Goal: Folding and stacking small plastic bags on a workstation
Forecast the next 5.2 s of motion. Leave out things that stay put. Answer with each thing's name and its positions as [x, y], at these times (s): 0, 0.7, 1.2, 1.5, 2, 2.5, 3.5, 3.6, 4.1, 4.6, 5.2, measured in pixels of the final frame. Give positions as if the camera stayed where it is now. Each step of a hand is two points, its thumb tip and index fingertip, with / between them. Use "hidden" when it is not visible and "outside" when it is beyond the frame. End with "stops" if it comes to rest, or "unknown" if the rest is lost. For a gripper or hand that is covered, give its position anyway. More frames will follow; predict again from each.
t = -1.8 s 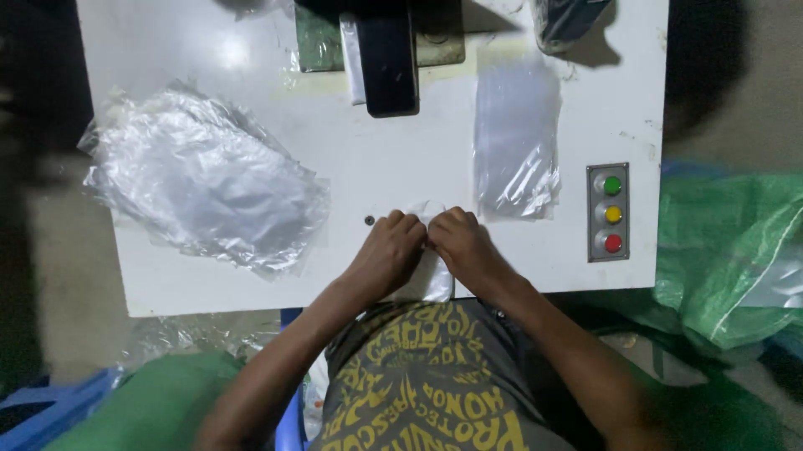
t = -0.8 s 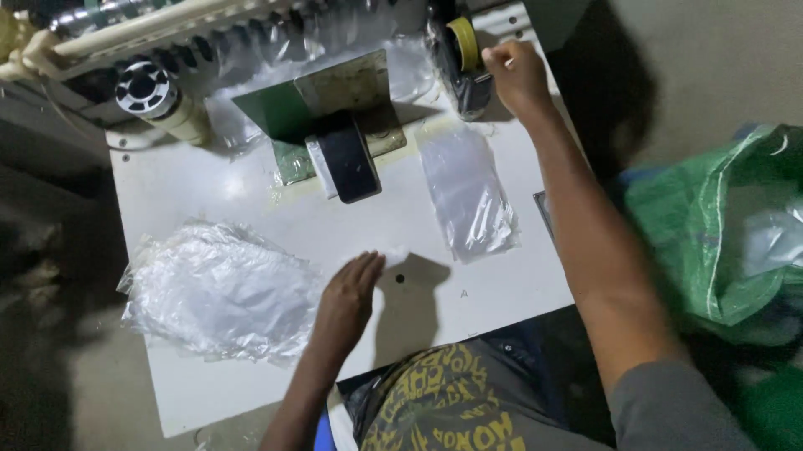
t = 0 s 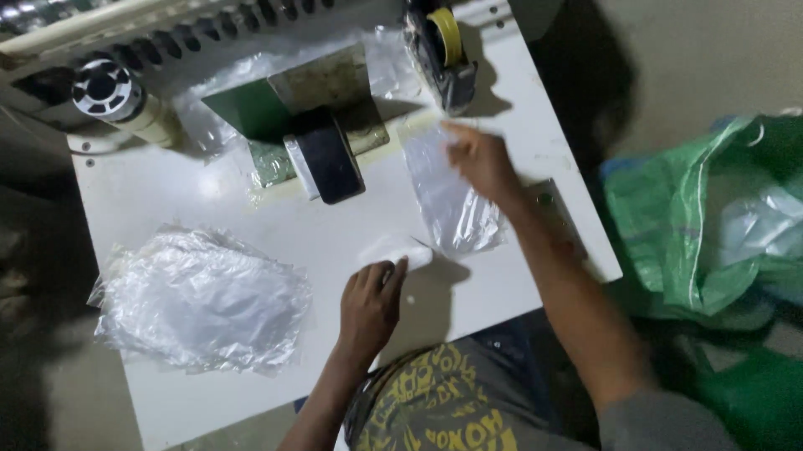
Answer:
folded plastic bag packet: [399, 254] [479, 243] stops
bundle of small clear plastic bags: [449, 194] [449, 172] [452, 185] [436, 175] [422, 386] [402, 355] [389, 284] [414, 304] [436, 251] [432, 239] [343, 281]
single clear plastic bag: hidden hidden hidden hidden hidden hidden hidden hidden [266, 314] [360, 284] [310, 293]
left hand: [401, 273]/[406, 258] [416, 263]/[399, 227] [411, 199]/[399, 190] [426, 183]/[398, 181] [399, 367]/[406, 361] [374, 372]/[400, 360] [356, 302]/[336, 270] [321, 311]/[306, 279] [266, 311]/[268, 310] [342, 312]/[346, 305] [360, 280]/[363, 273]
right hand: [453, 146]/[448, 144] [451, 222]/[478, 190] [454, 167]/[475, 164] [435, 157]/[440, 149] [443, 366]/[420, 358] [419, 361]/[395, 353] [387, 319]/[385, 280] [404, 322]/[394, 298] [421, 273]/[418, 251] [417, 264]/[416, 259] [391, 283]/[386, 282]

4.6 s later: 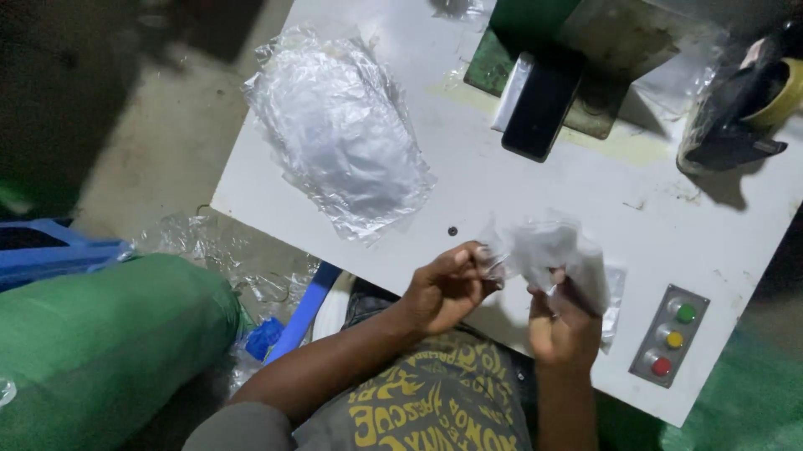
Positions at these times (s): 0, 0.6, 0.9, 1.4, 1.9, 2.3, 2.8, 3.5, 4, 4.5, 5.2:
bundle of small clear plastic bags: [567, 259] [462, 225] [493, 240] [512, 258] [514, 249] [498, 263] [494, 297] [546, 221] [529, 253] [553, 254] [581, 307]
single clear plastic bag: [508, 251] [446, 215] [483, 228] hidden hidden hidden hidden hidden hidden hidden hidden
left hand: [472, 258]/[477, 255] [518, 249]/[521, 244] [527, 311]/[557, 300] [497, 272]/[505, 229] [492, 260]/[502, 221] [479, 263]/[488, 221] [492, 281]/[493, 273] [507, 226]/[541, 217] [507, 270]/[528, 264] [538, 281]/[554, 276] [585, 275]/[595, 277]
right hand: [555, 274]/[558, 269] [508, 265]/[505, 261] [528, 251]/[517, 242] [548, 248]/[546, 236] [481, 275]/[501, 230] [513, 265]/[527, 240] [507, 283]/[500, 274] [682, 179]/[717, 144] [794, 113]/[774, 119] [615, 224]/[622, 204] [584, 315]/[581, 323]

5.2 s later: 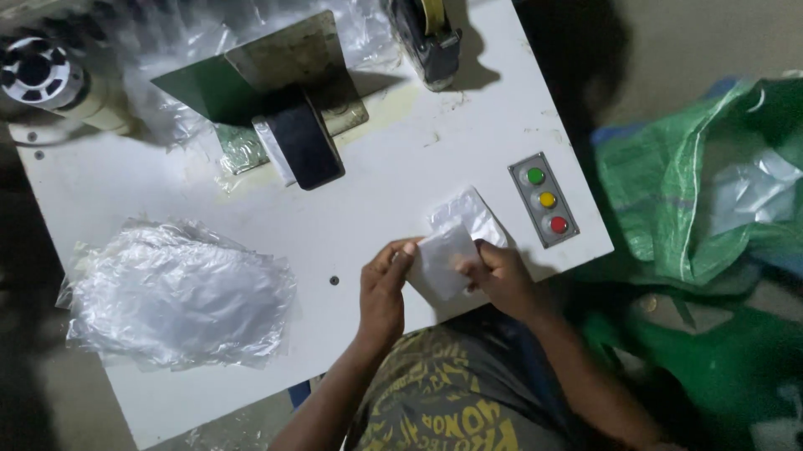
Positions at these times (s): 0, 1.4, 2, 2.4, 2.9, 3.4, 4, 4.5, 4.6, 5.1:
bundle of small clear plastic bags: [169, 81] [169, 81] [159, 34] [26, 86] [274, 258] [335, 250] [376, 350] [348, 350] [354, 348] [349, 268]
bundle of small clear plastic bags: [366, 35] [366, 35] [316, 3] [370, 74] [426, 177] [402, 186] stops
left hand: [411, 247]/[425, 238] [155, 149]/[174, 186] [173, 52]/[178, 64] [90, 123]/[44, 126] [295, 250]/[279, 223] [349, 276]/[338, 267] [364, 382]/[381, 374] [337, 374]/[348, 351] [370, 384]/[356, 338] [346, 283]/[324, 273]
right hand: [459, 261]/[467, 265] [424, 101]/[415, 94] [332, 22]/[338, 18] [402, 101]/[399, 74] [428, 259]/[414, 177] [357, 239]/[364, 230] [431, 359]/[408, 341] [400, 356]/[380, 349] [406, 335]/[391, 338] [394, 274]/[396, 258]

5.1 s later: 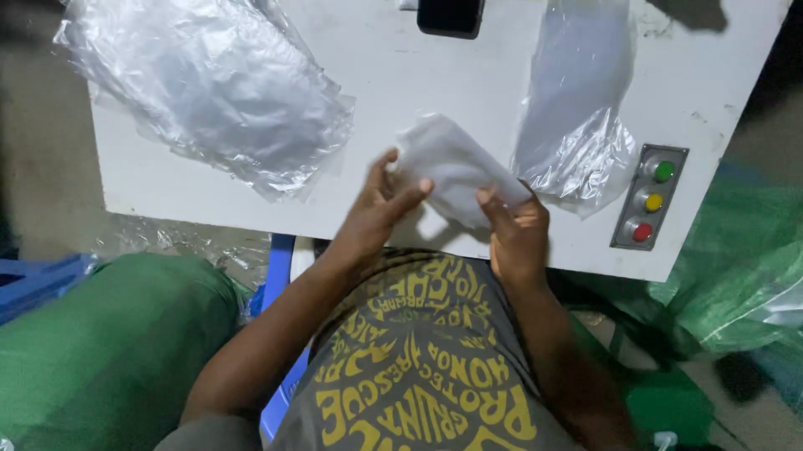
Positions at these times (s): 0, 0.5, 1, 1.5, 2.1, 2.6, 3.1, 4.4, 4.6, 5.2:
bundle of small clear plastic bags: [457, 169] [472, 185] [453, 183] [490, 185] [423, 150] [462, 171] [446, 168] [435, 220] [436, 221] [436, 140]
single clear plastic bag: hidden hidden [319, 164] [426, 146] [378, 144] hidden hidden hidden hidden hidden
left hand: [430, 179]/[396, 148] [356, 145]/[345, 106] [309, 146]/[319, 146] [405, 195]/[420, 166] [456, 213]/[471, 201] [456, 192]/[451, 141] [448, 184]/[430, 127] [432, 206]/[442, 186] [434, 199]/[448, 173] [422, 176]/[451, 158]
right hand: [473, 196]/[484, 179] [476, 216]/[484, 183] [452, 201]/[465, 174] [497, 203]/[493, 203] [477, 187]/[472, 197] [486, 160]/[478, 152] [477, 163]/[471, 126] [459, 212]/[461, 202] [454, 201]/[450, 192] outside

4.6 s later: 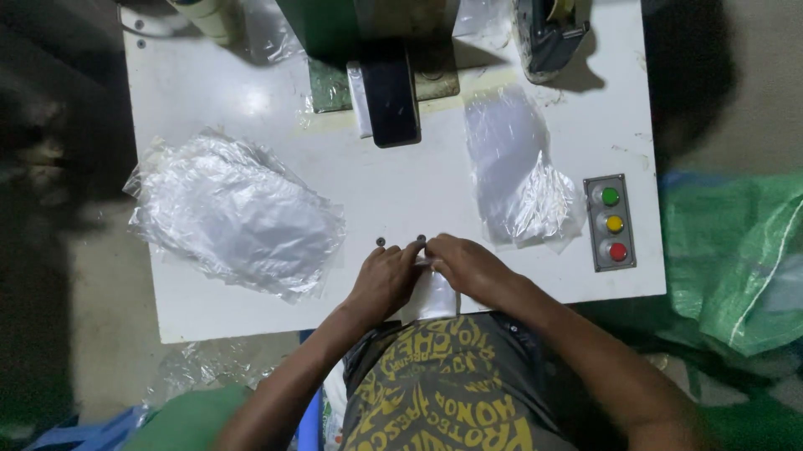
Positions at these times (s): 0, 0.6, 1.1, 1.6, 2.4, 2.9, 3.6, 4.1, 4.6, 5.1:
bundle of small clear plastic bags: [433, 291] [411, 224] [428, 225] [450, 222] [461, 261] stops
bundle of small clear plastic bags: [517, 167] [517, 167] [517, 167] [517, 167] [507, 165] [488, 150] [430, 305] [421, 334] [454, 239] [437, 263]
left hand: [418, 269]/[423, 246] [397, 251]/[414, 232] [417, 247]/[424, 231] [466, 252]/[470, 245] [469, 175]/[458, 165] [500, 168]/[489, 153] [398, 332]/[422, 336] [413, 359]/[399, 312] [403, 268]/[371, 236] [342, 260]/[321, 222]
right hand: [433, 267]/[429, 260] outside/[581, 9] [573, 47]/[565, 61] [479, 257]/[483, 251] [509, 166]/[535, 155] [495, 153]/[506, 118] [463, 308]/[462, 287] [444, 308]/[417, 310] [445, 253]/[452, 239] [424, 279]/[421, 254]

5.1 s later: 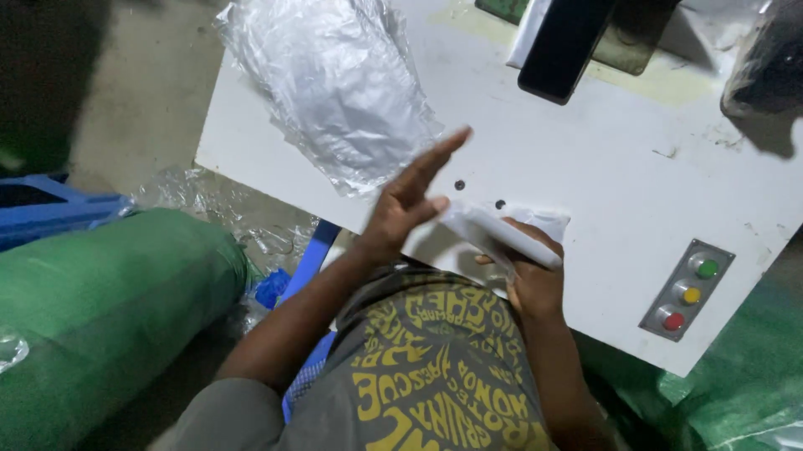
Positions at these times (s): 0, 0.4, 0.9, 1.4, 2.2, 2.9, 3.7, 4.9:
bundle of small clear plastic bags: [502, 236] [571, 219] [528, 256] [546, 203] [521, 214] [526, 211] [495, 250] [526, 210]
single clear plastic bag: hidden [363, 148] [488, 216] [527, 180] hidden hidden hidden hidden
left hand: [451, 191]/[449, 137] [358, 152]/[354, 151] [475, 231]/[486, 237] [557, 262]/[569, 225] [520, 216]/[533, 172] [509, 227]/[524, 183] [499, 237]/[497, 226] [494, 234]/[523, 229]
right hand: [491, 246]/[503, 221] [556, 233]/[577, 210] [525, 262]/[533, 241] [539, 221]/[558, 206] [537, 210]/[525, 209] [496, 241]/[520, 195] [505, 240]/[506, 235] outside/[792, 67]

